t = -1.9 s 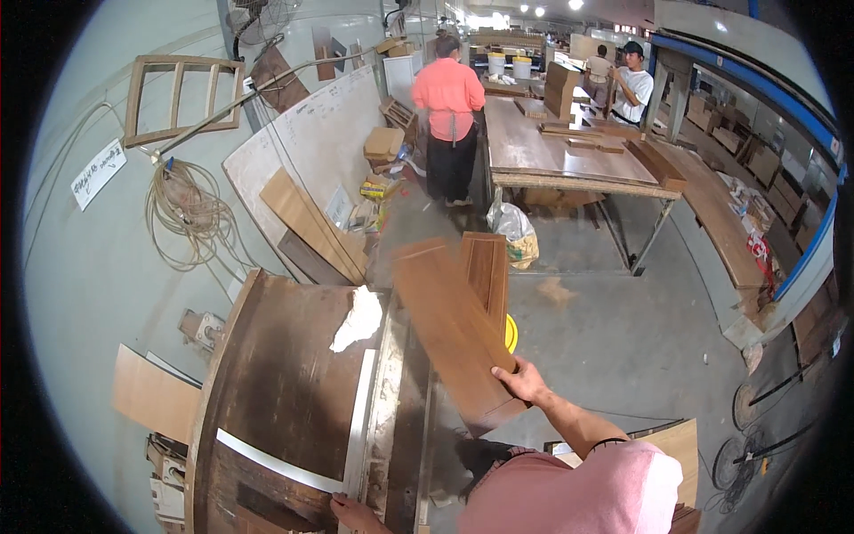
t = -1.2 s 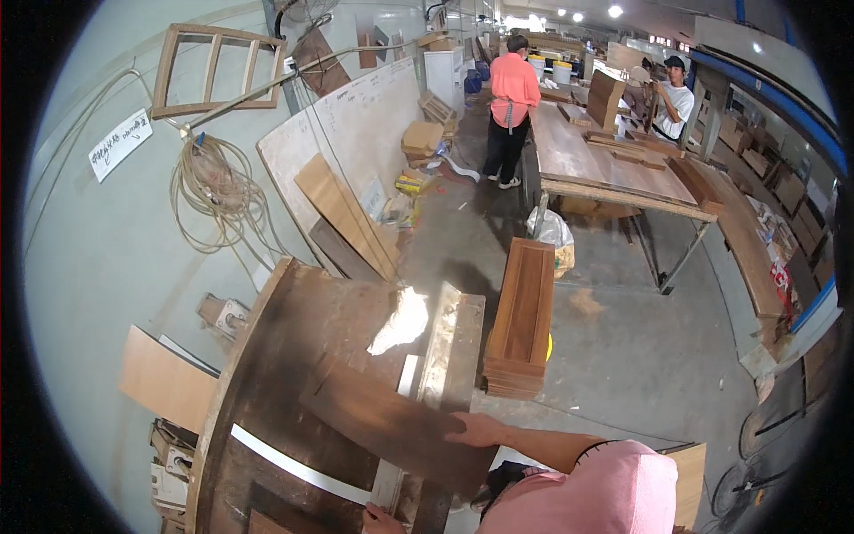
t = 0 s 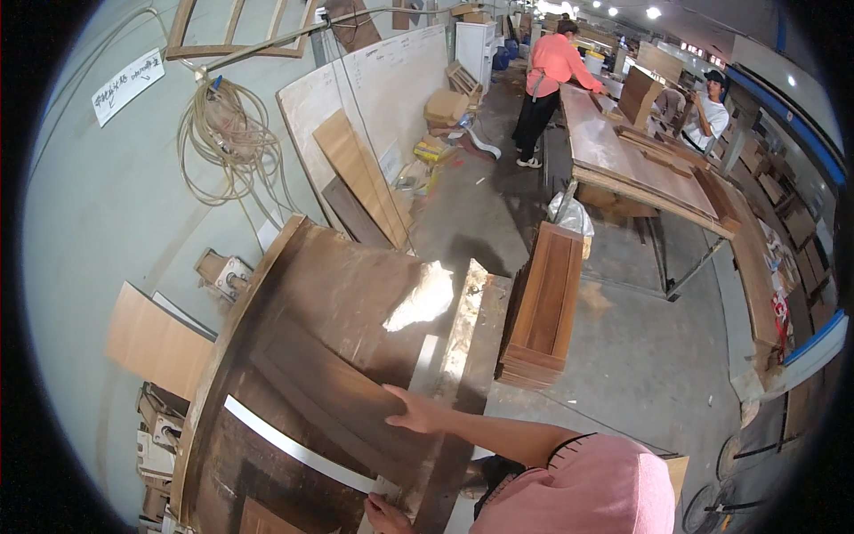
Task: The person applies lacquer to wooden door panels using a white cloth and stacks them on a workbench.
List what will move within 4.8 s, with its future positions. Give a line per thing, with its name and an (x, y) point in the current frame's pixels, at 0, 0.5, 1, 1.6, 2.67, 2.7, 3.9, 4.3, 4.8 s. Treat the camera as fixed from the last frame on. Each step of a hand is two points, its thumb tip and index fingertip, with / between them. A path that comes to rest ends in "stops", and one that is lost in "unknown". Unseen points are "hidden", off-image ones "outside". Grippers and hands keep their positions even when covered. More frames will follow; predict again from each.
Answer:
brown wooden door panel: (340, 396) (313, 395) (303, 413) (302, 405) (311, 415) (310, 415) (301, 414) (304, 415) (307, 421)
left hand: (370, 492)/(371, 493) (325, 465)/(314, 470) (343, 455)/(325, 461) (361, 446)/(331, 450) (294, 426)/(267, 430) (295, 427)/(267, 431) (290, 415)/(262, 430) (292, 417)/(264, 431) (292, 428)/(266, 436)
right hand: (386, 422)/(386, 387) (352, 409)/(342, 386) (356, 423)/(345, 412) (362, 415)/(352, 404) (300, 391)/(294, 380) stops

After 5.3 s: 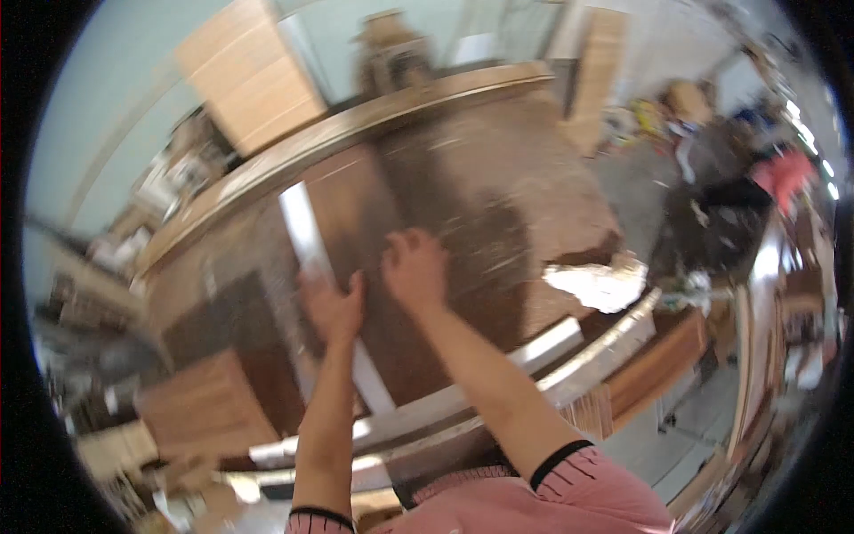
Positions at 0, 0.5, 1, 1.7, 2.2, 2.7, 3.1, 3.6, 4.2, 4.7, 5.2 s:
brown wooden door panel: (379, 274) (379, 274) (381, 281) (384, 270) (350, 274) (263, 338) (205, 400) (210, 396) stops
brown wooden door panel: (658, 370) (658, 370) (658, 370) (658, 370) (658, 370) (658, 370) (658, 370) (658, 370) (649, 360) (654, 366) (684, 394)
left hand: (355, 276)/(311, 267) (358, 278)/(311, 266) (356, 279)/(309, 266) (372, 340)/(335, 318) (338, 281)/(336, 275) (251, 425)/(254, 395) (204, 454)/(219, 445) (298, 480)/(318, 478) (377, 415)/(366, 401) (373, 412)/(358, 399) (447, 439)/(443, 418)
right hand: (391, 254)/(394, 239) (392, 255)/(396, 235) (390, 256)/(395, 238) (424, 312)/(444, 279) (411, 388)/(405, 358) (454, 405)/(458, 361) (235, 365)/(244, 323) (354, 384)/(360, 357) (618, 407)/(631, 407) (627, 408)/(625, 410) (627, 455)/(630, 445)

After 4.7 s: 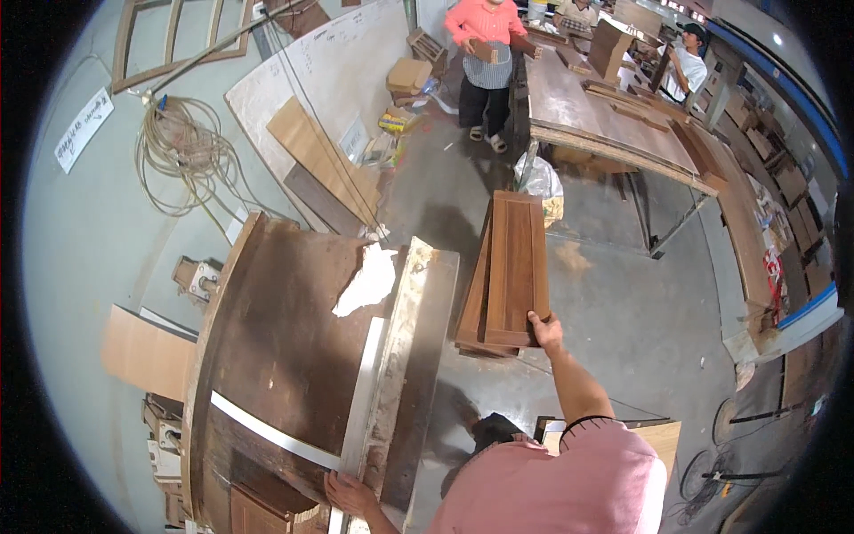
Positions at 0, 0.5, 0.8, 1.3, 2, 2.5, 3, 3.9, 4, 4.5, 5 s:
brown wooden door panel: (516, 267) (520, 259) (490, 232) (372, 348) (282, 396) (283, 395) (287, 393) (287, 396) (291, 395) (288, 396) (282, 409)
left hand: (340, 472)/(332, 473) (366, 449)/(356, 439) (454, 440)/(442, 421) (384, 481)/(375, 475) (314, 434)/(301, 442) (283, 424)/(266, 429) (266, 401)/(241, 408) (266, 402)/(240, 409) unknown
right hand: (529, 313)/(541, 313) (535, 345)/(539, 335) (503, 376)/(517, 345) (413, 401)/(420, 363) (313, 391)/(299, 369) (304, 391)/(289, 365) (264, 373)/(258, 362) (262, 374)/(257, 363) (263, 374)/(257, 363) (264, 376)/(257, 362) (298, 397)/(297, 380)

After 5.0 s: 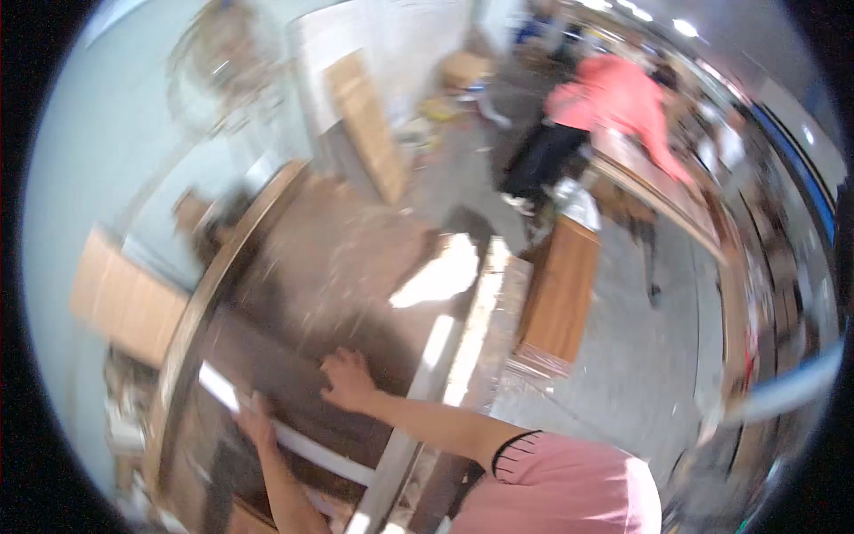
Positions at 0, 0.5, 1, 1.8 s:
brown wooden door panel: (300, 394) (284, 397) (232, 474) outside
left hand: (262, 389)/(242, 382) (255, 376)/(252, 368) (219, 507)/(217, 486) outside
right hand: (332, 387)/(333, 366) (337, 448)/(328, 432) (374, 464)/(356, 435) (237, 498)/(227, 466)

